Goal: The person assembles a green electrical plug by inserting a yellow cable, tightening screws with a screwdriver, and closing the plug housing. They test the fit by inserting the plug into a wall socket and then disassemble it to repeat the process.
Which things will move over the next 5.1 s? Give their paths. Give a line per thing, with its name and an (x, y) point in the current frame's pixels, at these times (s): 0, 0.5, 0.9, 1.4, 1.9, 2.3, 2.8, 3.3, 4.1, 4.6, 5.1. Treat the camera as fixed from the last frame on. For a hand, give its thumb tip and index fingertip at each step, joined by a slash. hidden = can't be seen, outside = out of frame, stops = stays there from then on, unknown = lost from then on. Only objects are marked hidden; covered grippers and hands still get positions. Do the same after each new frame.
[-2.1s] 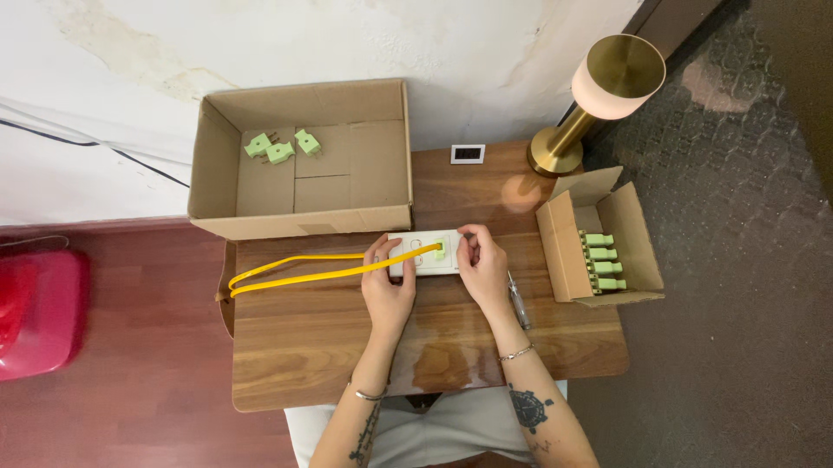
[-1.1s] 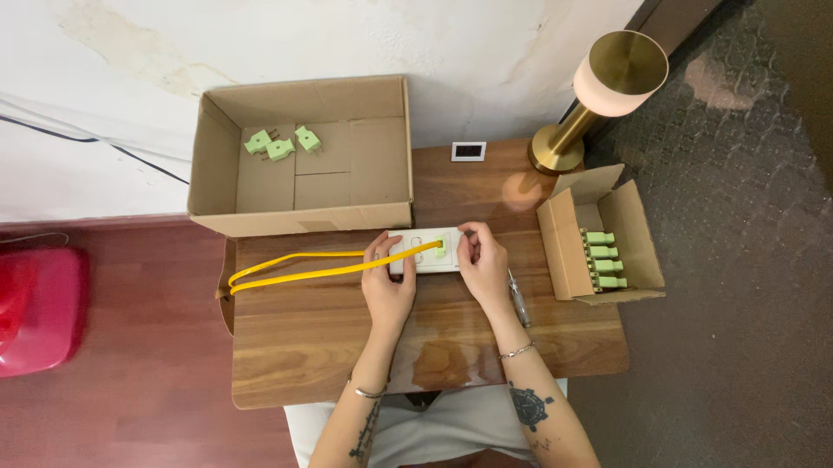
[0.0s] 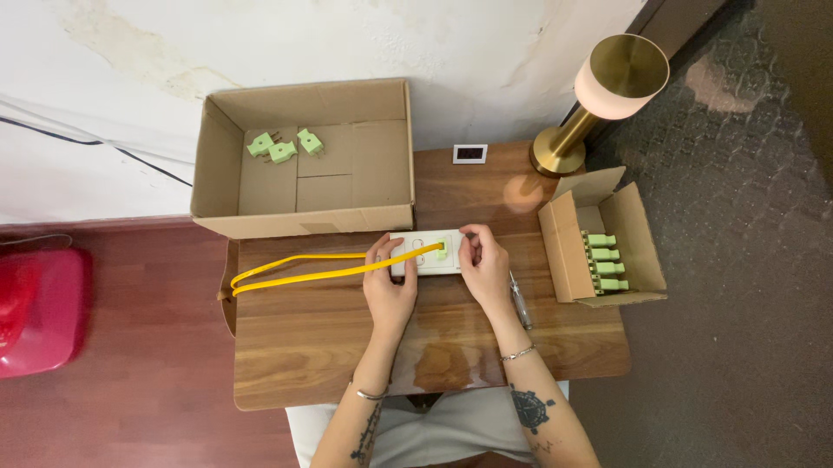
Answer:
left hand: (410, 259)/(402, 240) (411, 259)/(402, 241) (418, 259)/(406, 242) (425, 261)/(407, 239) (437, 268)/(414, 236) (438, 269)/(422, 239) stops

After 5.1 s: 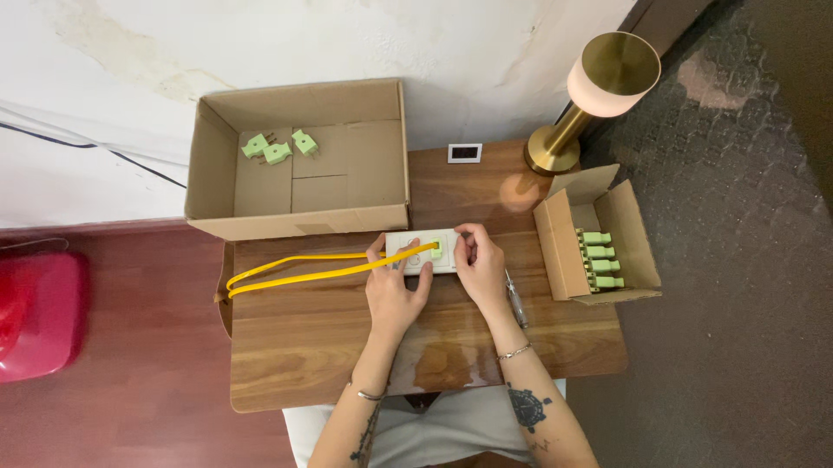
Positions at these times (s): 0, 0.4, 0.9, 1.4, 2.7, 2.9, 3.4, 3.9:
left hand: (431, 264)/(419, 239) (430, 265)/(421, 239) (415, 257)/(402, 233) (414, 257)/(400, 232) (420, 257)/(405, 231) (420, 257)/(403, 233) (433, 264)/(411, 231) (436, 266)/(409, 231)

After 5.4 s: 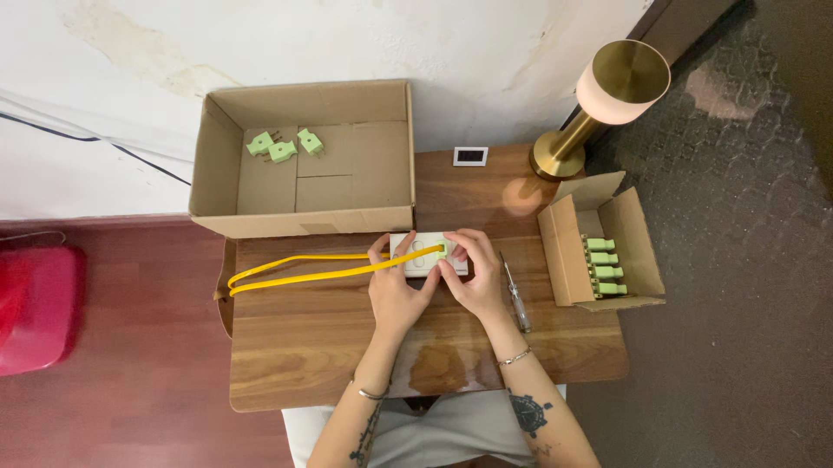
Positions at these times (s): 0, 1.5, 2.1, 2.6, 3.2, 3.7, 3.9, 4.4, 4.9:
green electrical plug: (441, 251) (442, 250) (443, 251) (444, 251) (442, 256) (452, 299) (468, 306) stops
yellow cable: (332, 274) (332, 274) (332, 274) (332, 281) (331, 284) (331, 303) stops
left hand: (441, 269)/(415, 233) (440, 269)/(414, 232) (442, 268)/(416, 230) (441, 269)/(415, 233) (430, 279)/(429, 269) (442, 317)/(447, 312) (460, 324)/(461, 302) (473, 315)/(467, 295) (474, 313)/(465, 294)
right hand: (441, 259)/(446, 235) (435, 258)/(435, 240) (438, 256)/(437, 240) (441, 256)/(439, 241) (438, 260)/(437, 246) (453, 307)/(448, 291) (463, 316)/(464, 284) (511, 313)/(515, 303) (509, 309)/(524, 310)

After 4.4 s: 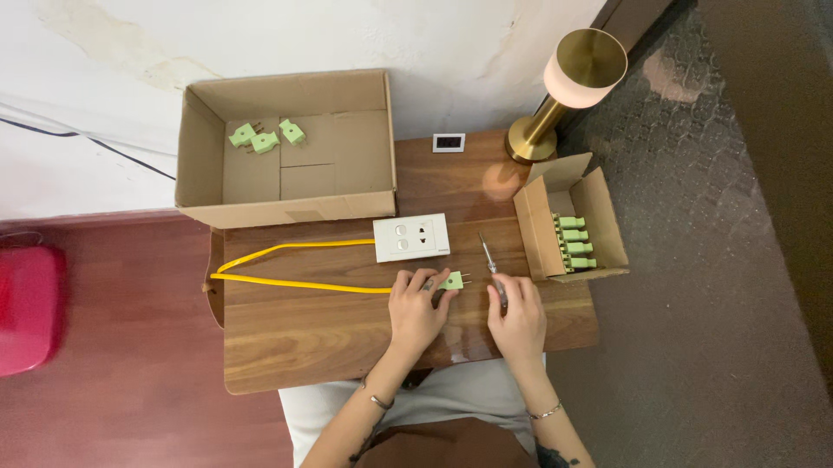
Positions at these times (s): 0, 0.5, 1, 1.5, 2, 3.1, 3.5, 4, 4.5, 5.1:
clear-handled screwdriver: (493, 270) (488, 270) (483, 276) (472, 270) (471, 263) (467, 261) (478, 263) (469, 265) stops
right hand: (490, 288)/(493, 278) (488, 284)/(502, 284) (484, 280)/(493, 273) (466, 272)/(471, 264) (455, 267)/(465, 259) (456, 263)/(464, 258) (469, 270)/(470, 254) (467, 269)/(459, 265) (452, 273)/(463, 267) (452, 279)/(459, 254)

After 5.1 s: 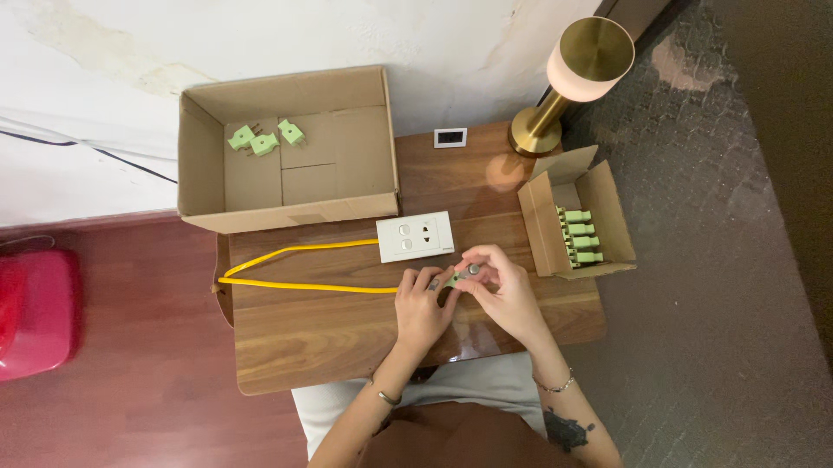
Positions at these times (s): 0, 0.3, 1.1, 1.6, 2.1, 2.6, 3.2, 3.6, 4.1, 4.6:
right hand: (457, 282)/(463, 256) (455, 281)/(461, 271) (458, 284)/(460, 274) (454, 288)/(460, 263) (471, 272)/(457, 265) (458, 281)/(467, 269) (471, 274)/(456, 265) (457, 285)/(460, 263) (472, 271)/(458, 258) (457, 283)/(463, 272)

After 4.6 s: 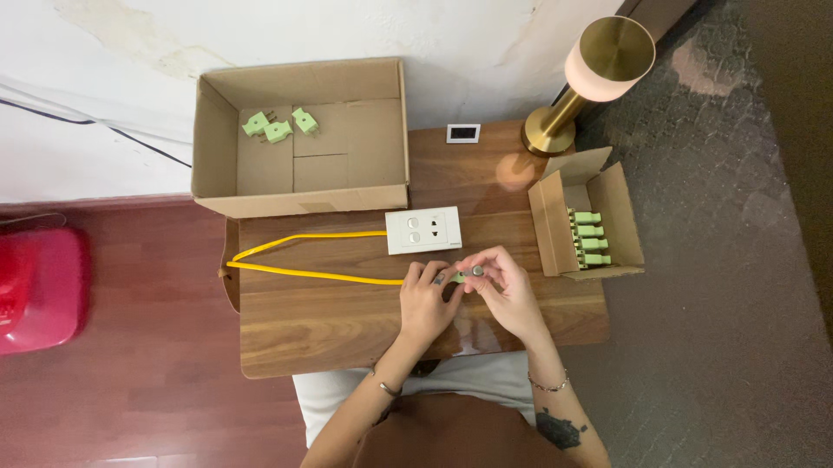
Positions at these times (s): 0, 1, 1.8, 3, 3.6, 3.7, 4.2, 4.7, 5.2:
clear-handled screwdriver: (472, 272) (477, 269) (477, 275) (470, 275) (475, 275) (475, 275) (518, 265) (511, 254) (508, 250)
right hand: (464, 277)/(470, 267) (476, 271)/(466, 263) (466, 279)/(473, 271) (465, 277)/(461, 269) (460, 281)/(463, 267) (461, 282)/(464, 269) (519, 271)/(525, 261) (509, 274)/(521, 274) (496, 274)/(495, 268)

